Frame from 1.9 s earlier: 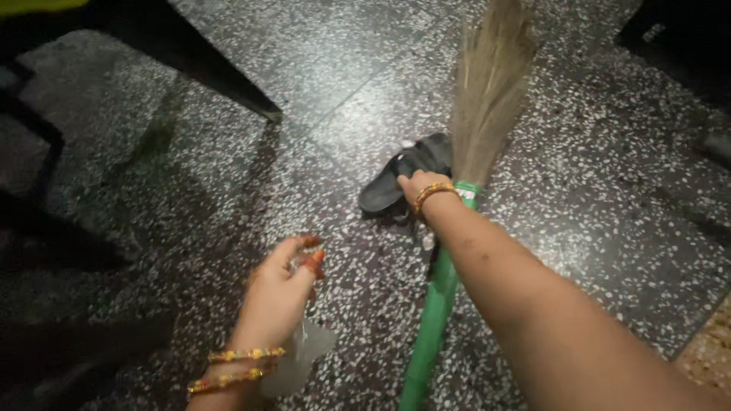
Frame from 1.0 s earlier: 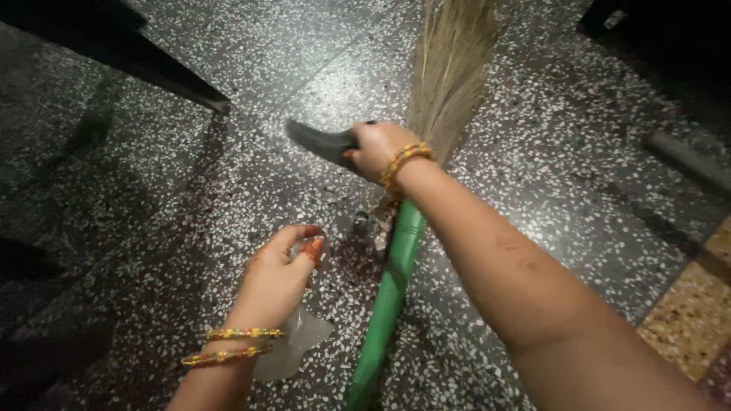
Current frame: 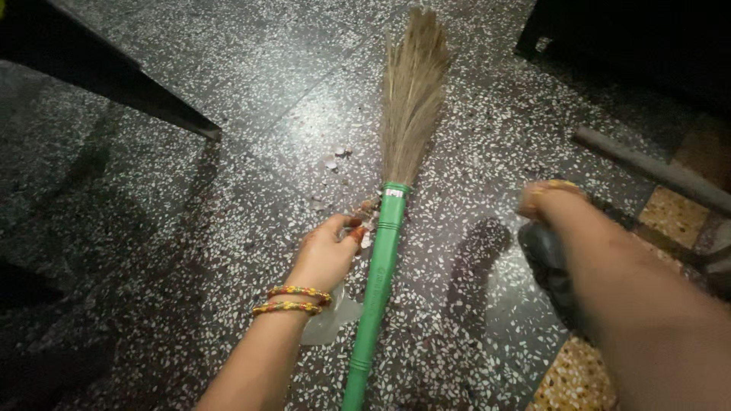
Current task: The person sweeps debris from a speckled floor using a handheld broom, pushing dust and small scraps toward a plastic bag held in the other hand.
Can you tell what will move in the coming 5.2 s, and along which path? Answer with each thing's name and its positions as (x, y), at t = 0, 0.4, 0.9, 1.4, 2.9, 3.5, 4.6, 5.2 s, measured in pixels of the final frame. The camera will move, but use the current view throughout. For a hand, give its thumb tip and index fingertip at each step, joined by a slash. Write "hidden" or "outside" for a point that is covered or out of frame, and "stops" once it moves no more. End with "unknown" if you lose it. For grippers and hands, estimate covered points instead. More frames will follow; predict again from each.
black sandals: (554, 274) (569, 264) stops
clear plastic bag: (331, 317) (298, 321) (291, 331) (308, 322) (381, 263) (399, 270) (460, 230) (445, 236)
small blue elastic band: (347, 217) (347, 217) (325, 219) (301, 220) (374, 168) (419, 153) (585, 128) (600, 138)
left hand: (363, 230)/(358, 223) (310, 235)/(312, 228) (303, 246)/(305, 240) (310, 237)/(296, 218) (379, 172)/(374, 166) (410, 186)/(402, 181) (507, 154)/(502, 152) (485, 162)/(484, 160)
right hand: (483, 193)/(495, 189) (390, 212)/(386, 205) (349, 233)/(348, 232) (308, 228)/(294, 216) (383, 171)/(383, 160) (409, 169)/(406, 163) (563, 143)/(562, 146) (572, 136)/(570, 130)

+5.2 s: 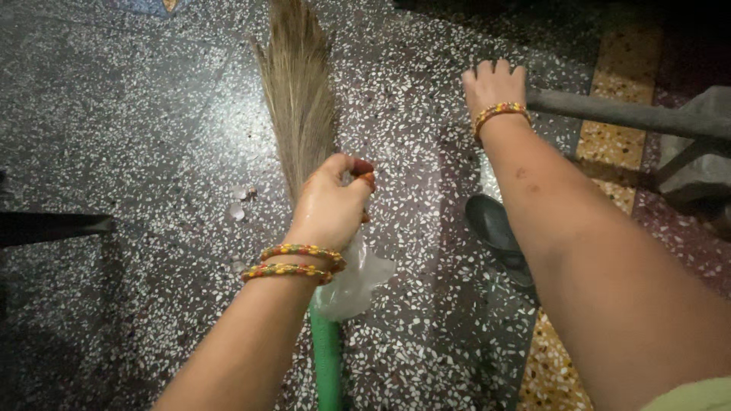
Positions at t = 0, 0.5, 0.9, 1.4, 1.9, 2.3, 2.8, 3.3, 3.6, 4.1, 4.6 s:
grass broom with green handle: (314, 223) (314, 223) (314, 223) (321, 223) (334, 148) (356, 146) (334, 299) (344, 218) (450, 228) (427, 103) (318, 305)
clear plastic bag: (354, 280) (345, 290) (292, 334) (257, 397) (259, 399) (274, 386) (274, 388) (261, 384) (256, 386) (246, 388) (240, 401)
small blue elastic band: (500, 87) (515, 97) (515, 97) (515, 97) (515, 97) (515, 97) (515, 97) (515, 97) (515, 97) hidden hidden
left hand: (367, 179)/(370, 173) (345, 191)/(346, 186) (263, 245)/(269, 228) (216, 303)/(223, 290) (211, 310)/(215, 296) (227, 296)/(233, 285) (223, 301)/(230, 290) (205, 303)/(209, 288) (197, 307)/(203, 292) (180, 310)/(186, 293) (172, 325)/(178, 310)
right hand: (477, 87)/(474, 80) (437, 136)/(433, 112) (296, 298)/(322, 265) (312, 308)/(345, 269) (347, 210)/(371, 171) (423, 171)/(424, 142) (382, 289)/(377, 282) (396, 236)/(400, 210) (512, 233)/(508, 206) (485, 125)/(512, 89) (355, 304)/(358, 269)

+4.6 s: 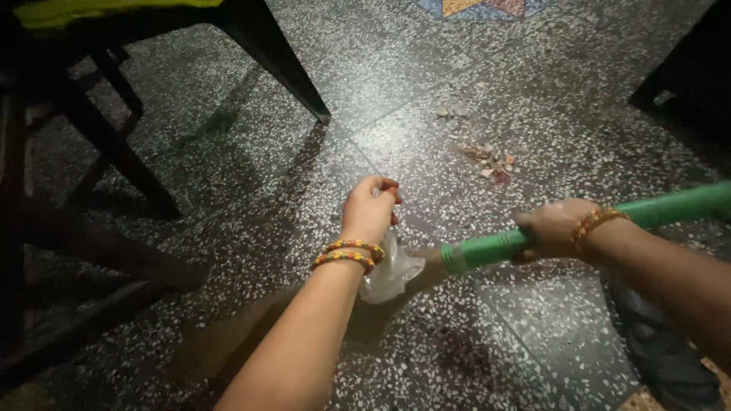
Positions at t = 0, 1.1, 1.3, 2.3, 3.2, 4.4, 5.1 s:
grass broom with green handle: (463, 256) (412, 220) (411, 227) (149, 338) (160, 340) (491, 218) (533, 220)
clear plastic bag: (391, 272) (295, 282) (289, 277) (235, 284) (237, 280) (303, 267) (313, 269)
left hand: (392, 193)/(397, 188) (320, 206)/(322, 201) (307, 194)/(308, 190) (229, 202)/(234, 198) (231, 201)/(234, 199) (316, 190)/(316, 186) (331, 193)/(337, 189)
right hand: (523, 262)/(534, 243) (478, 191)/(476, 173) (468, 205)/(458, 178) (222, 331)/(239, 306) (228, 346)/(247, 315) (545, 249)/(566, 238) (564, 255)/(600, 251)

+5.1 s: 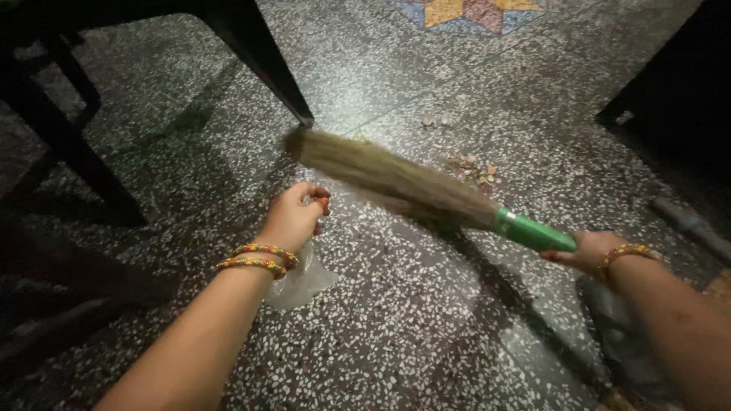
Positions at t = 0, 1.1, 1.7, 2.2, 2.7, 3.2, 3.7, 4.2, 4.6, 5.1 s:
grass broom with green handle: (516, 228) (564, 226) (481, 223) (482, 190) (474, 194) (495, 183) (486, 182) (410, 87) (389, 135) (376, 169)
clear plastic bag: (302, 280) (319, 270) (353, 251) (397, 220) (469, 183) (411, 178) (404, 205) (375, 172) (299, 144) (287, 154)
pile of dust and scraps: (472, 171) (472, 171) (472, 171) (472, 171) (472, 171) (472, 171) (472, 171) (472, 171) (472, 171) (462, 138)
left hand: (321, 200)/(326, 196) (343, 195)/(347, 191) (382, 172)/(382, 168) (427, 156)/(426, 152) (515, 117)/(509, 116) (465, 133)/(460, 130) (459, 167)/(458, 166) (428, 130)/(418, 137) (359, 158)/(357, 141) (347, 184)/(344, 170)
right hand: (543, 262)/(574, 258) (586, 262)/(626, 268) (517, 248)/(537, 240) (501, 217)/(524, 221) (494, 218)/(514, 220) (509, 214)/(528, 232) (494, 214)/(527, 230) (398, 143)/(413, 135) (368, 170)/(378, 169) (420, 204)/(425, 205)

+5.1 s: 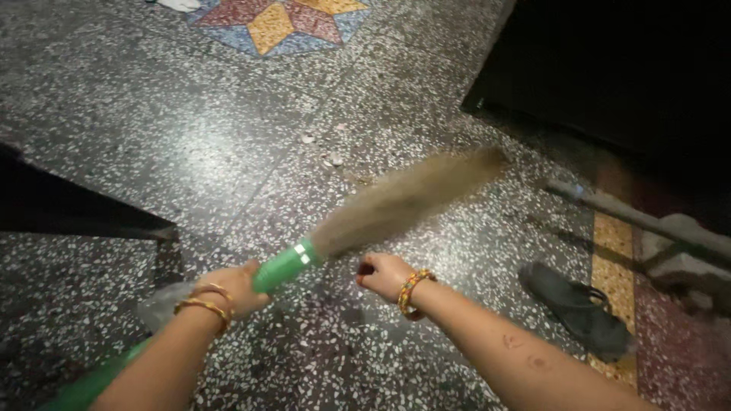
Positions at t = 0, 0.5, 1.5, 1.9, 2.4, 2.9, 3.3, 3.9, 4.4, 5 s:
grass broom with green handle: (291, 260) (326, 263) (407, 288) (416, 241) (476, 256) (519, 215) (527, 198) (538, 211) (495, 173) (490, 183)
black sandals: (574, 308) (585, 307) (722, 322) (683, 300) stops
clear plastic bag: (166, 306) (194, 290) (305, 262) (314, 252) (378, 247) (338, 289) (362, 278) hidden hidden hidden
pile of dust and scraps: (360, 177) (328, 147) stops
left hand: (267, 300)/(253, 278) (295, 301)/(284, 270) (381, 315)/(366, 289) (401, 269)/(377, 247) (442, 279)/(438, 258) (425, 308)/(402, 284) (444, 284)/(426, 267) (448, 257)/(436, 256) (417, 237)/(404, 236) (357, 181)/(345, 178)
right hand: (359, 280)/(362, 273) (503, 295)/(498, 287) (623, 275)/(621, 268) (521, 249)/(523, 243) (457, 241)/(440, 256) (493, 210)/(479, 223) (446, 226)/(462, 234) (497, 235)/(529, 233) (479, 230)/(485, 225) (469, 231)/(473, 229)

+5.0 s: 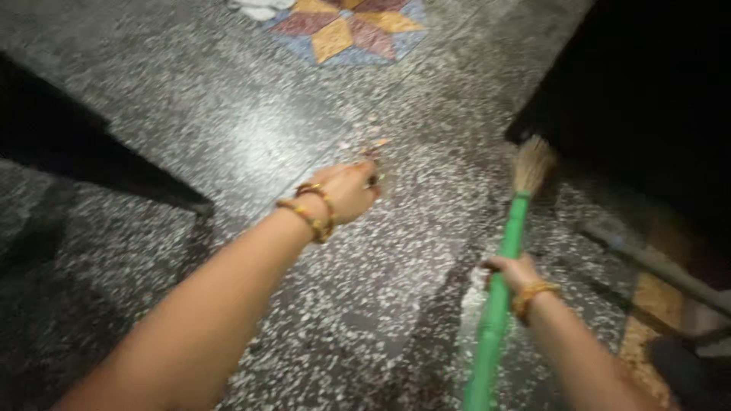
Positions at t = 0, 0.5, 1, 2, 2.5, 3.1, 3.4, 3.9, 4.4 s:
grass broom with green handle: (516, 215) (433, 225) (338, 207) (420, 153) (400, 146) (402, 135) (395, 76) (372, 93) (356, 163)
clear plastic bag: hidden hidden (227, 228) (274, 200) (313, 179) (256, 195) (231, 203) (286, 205) (308, 208)
left hand: (374, 190)/(364, 185) (301, 178)/(297, 175) (258, 161)/(253, 159) (298, 134)/(296, 134) (320, 104)/(318, 108) (270, 128)/(266, 129) (251, 135)/(244, 136) (303, 137)/(293, 137) (318, 148)/(310, 148)
right hand: (486, 260)/(492, 260) (378, 263)/(401, 268) (283, 257)/(310, 253) (384, 195)/(387, 200) (377, 190)/(382, 196) (365, 173)/(369, 179) (380, 128)/(382, 135) (418, 151)/(424, 128) (418, 187)/(408, 168)

